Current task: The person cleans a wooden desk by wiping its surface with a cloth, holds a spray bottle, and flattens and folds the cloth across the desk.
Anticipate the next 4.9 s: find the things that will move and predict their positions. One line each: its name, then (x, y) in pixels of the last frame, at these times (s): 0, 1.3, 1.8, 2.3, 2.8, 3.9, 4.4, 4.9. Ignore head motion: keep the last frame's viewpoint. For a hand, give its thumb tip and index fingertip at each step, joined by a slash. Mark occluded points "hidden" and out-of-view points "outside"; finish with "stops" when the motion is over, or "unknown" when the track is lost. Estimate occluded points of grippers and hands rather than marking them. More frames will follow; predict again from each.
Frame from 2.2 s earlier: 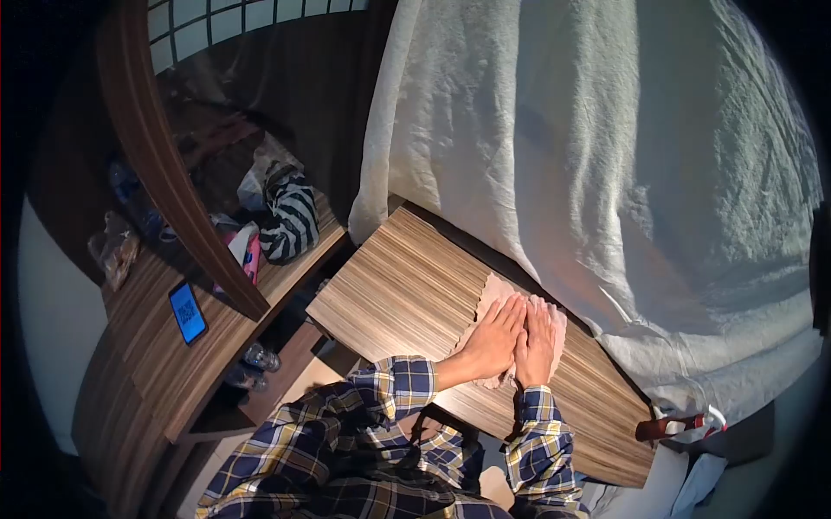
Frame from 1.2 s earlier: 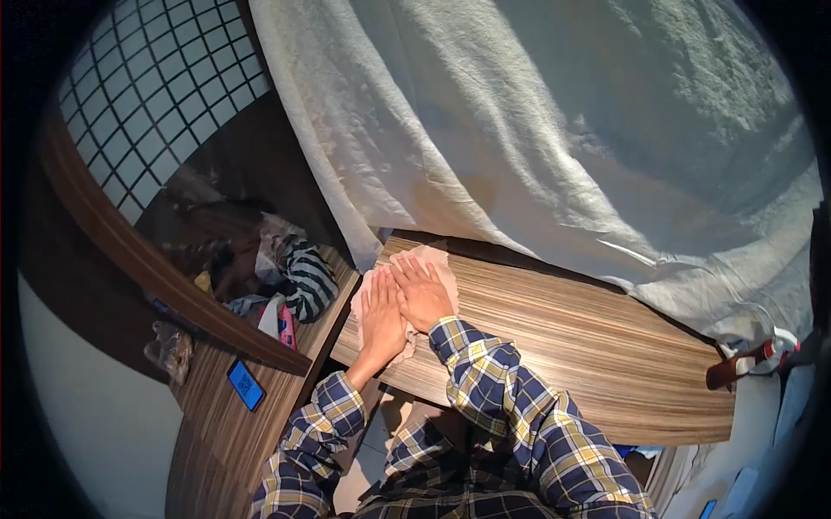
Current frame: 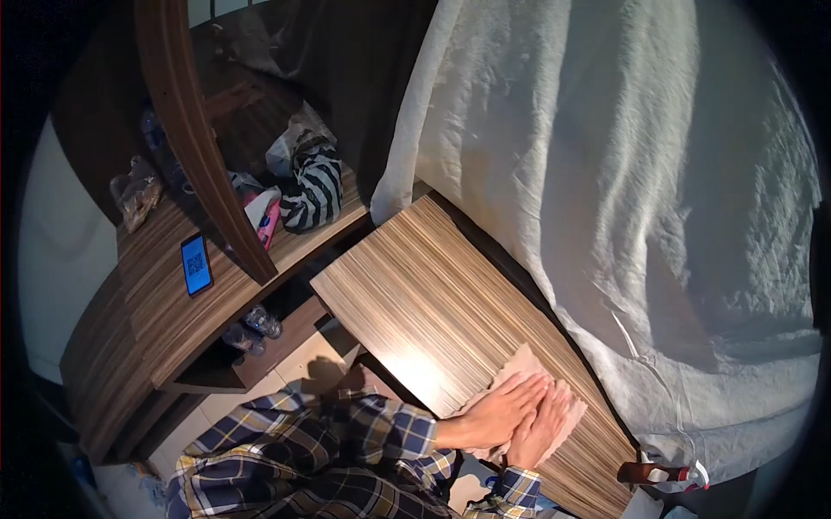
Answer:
pink cleaning cloth: (525, 409) (487, 317) (525, 430) (446, 330) (396, 245) (429, 235) (422, 230) (412, 237)
left hand: (527, 419)/(545, 387) (487, 317)/(499, 279) (519, 437)/(546, 406) (436, 336)/(453, 297) (390, 232)/(388, 221) (437, 219)/(428, 211) (433, 203)/(439, 194) (408, 220)/(417, 208)
right hand: (534, 407)/(554, 382) (497, 306)/(509, 279) (527, 430)/(550, 405) (451, 323)/(466, 290) (395, 209)/(402, 203) (442, 217)/(446, 206) (433, 198)/(437, 205) (404, 215)/(415, 198)

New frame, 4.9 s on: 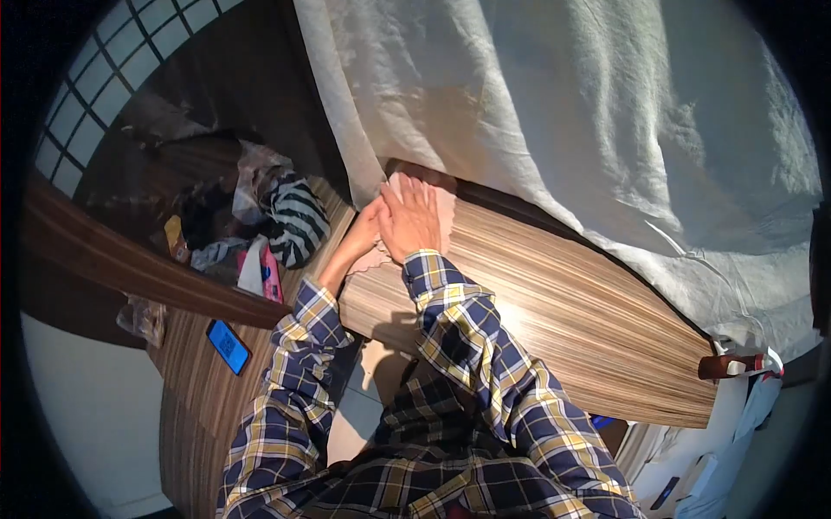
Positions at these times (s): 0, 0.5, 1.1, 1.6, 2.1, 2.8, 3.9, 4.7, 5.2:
pink cleaning cloth: (403, 223) (405, 240) (569, 357) (532, 344) (431, 268) (566, 290) (456, 300) (494, 249) (616, 341)
left hand: (391, 207)/(395, 189) (395, 230)/(385, 196) (573, 367)/(584, 329) (527, 356)/(537, 316) (430, 264)/(427, 225) (571, 287)/(570, 248) (460, 307)/(457, 266) (492, 246)/(492, 211) (623, 360)/(634, 322)
right hand: (382, 208)/(385, 184) (397, 222)/(395, 191) (579, 362)/(587, 329) (535, 348)/(549, 314) (441, 256)/(440, 219) (578, 282)/(580, 251) (466, 281)/(464, 243) (502, 234)/(503, 217) (630, 346)/(641, 319)

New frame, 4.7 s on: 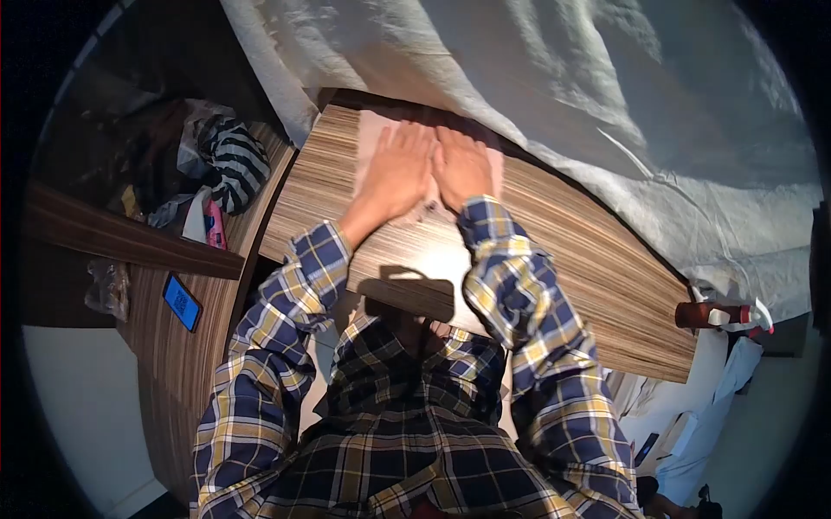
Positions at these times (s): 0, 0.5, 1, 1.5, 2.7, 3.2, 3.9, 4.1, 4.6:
pink cleaning cloth: (430, 169) (577, 272) (505, 283) (342, 231) (378, 151) (377, 174) (378, 134) (371, 149) (370, 221)
left hand: (426, 165)/(426, 130) (587, 293)/(596, 250) (511, 313)/(521, 264) (353, 255)/(342, 207) (379, 155)/(373, 114) (371, 156)/(342, 124) (378, 117)/(359, 118) (372, 128)/(356, 110) (369, 202)/(356, 158)
right hand: (436, 150)/(439, 136) (594, 277)/(605, 248) (517, 289)/(538, 253) (349, 231)/(350, 189) (383, 139)/(393, 118) (378, 163)/(385, 128) (383, 115)/(396, 103) (376, 130)/(388, 117) (378, 209)/(376, 167)

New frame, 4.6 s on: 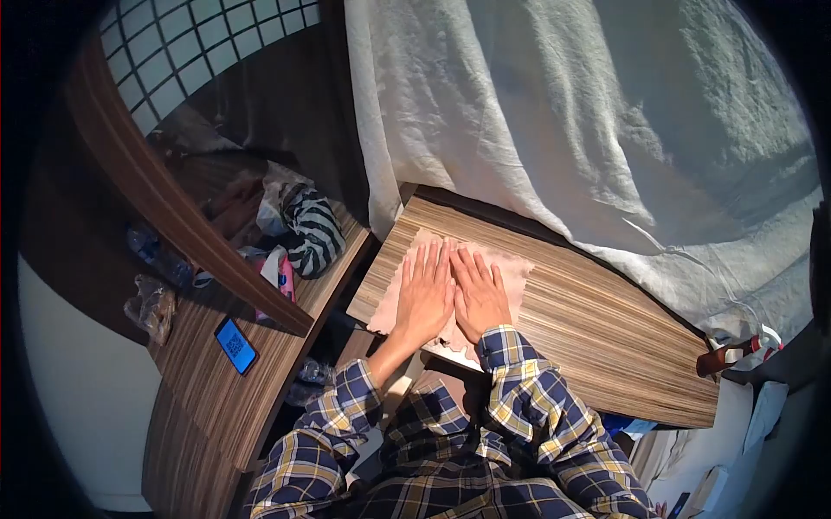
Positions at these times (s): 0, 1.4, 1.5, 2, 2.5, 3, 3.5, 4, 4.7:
pink cleaning cloth: (451, 296) (413, 301) (416, 314) (428, 290) (445, 230) (433, 240) (418, 302) (500, 294) (518, 277)
left hand: (451, 280)/(442, 243) (409, 284)/(403, 252) (407, 304)/(401, 270) (427, 282)/(420, 244) (446, 205)/(429, 214) (427, 225)/(410, 198) (411, 291)/(393, 257) (499, 287)/(492, 247) (527, 266)/(517, 242)
right hand: (458, 286)/(457, 252) (415, 291)/(415, 255) (413, 311)/(412, 275) (432, 295)/(427, 260) (451, 202)/(456, 200) (432, 230)/(437, 205) (416, 295)/(411, 264) (507, 292)/(501, 261) (532, 267)/(532, 245)

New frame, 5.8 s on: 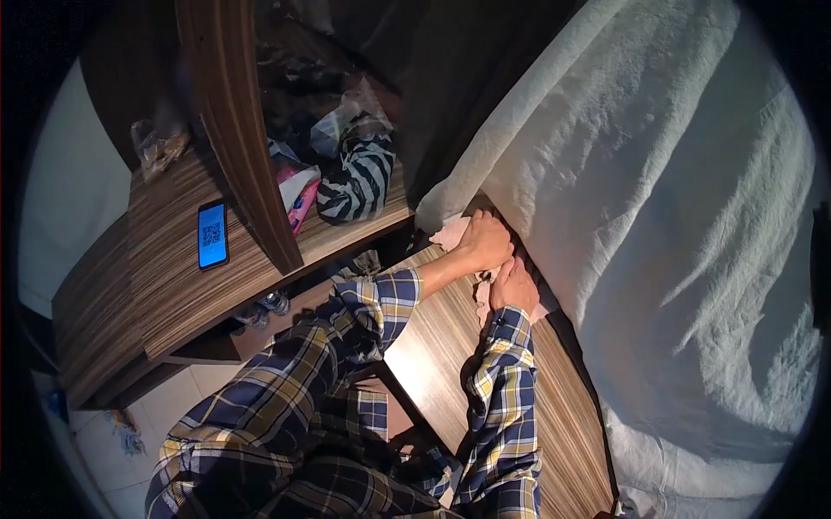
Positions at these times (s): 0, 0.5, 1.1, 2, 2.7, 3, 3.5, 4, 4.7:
pink cleaning cloth: (491, 263) (449, 277) (420, 348) (484, 267) (552, 379) (554, 429) (525, 420) (457, 286) (510, 312)
left hand: (508, 247)/(492, 242) (446, 238)/(444, 239) (411, 330)/(415, 287) (501, 243)/(489, 231) (570, 380)/(573, 353) (566, 434)/(585, 406) (541, 434)/(561, 406) (470, 286)/(488, 258) (528, 296)/(517, 278)
right hand: (509, 258)/(510, 261) (437, 267)/(459, 239) (411, 359)/(429, 323) (502, 254)/(506, 245) (575, 378)/(585, 361) (567, 435)/(582, 416) (547, 423)/(564, 399) (481, 284)/(498, 254) (527, 312)/(537, 289)

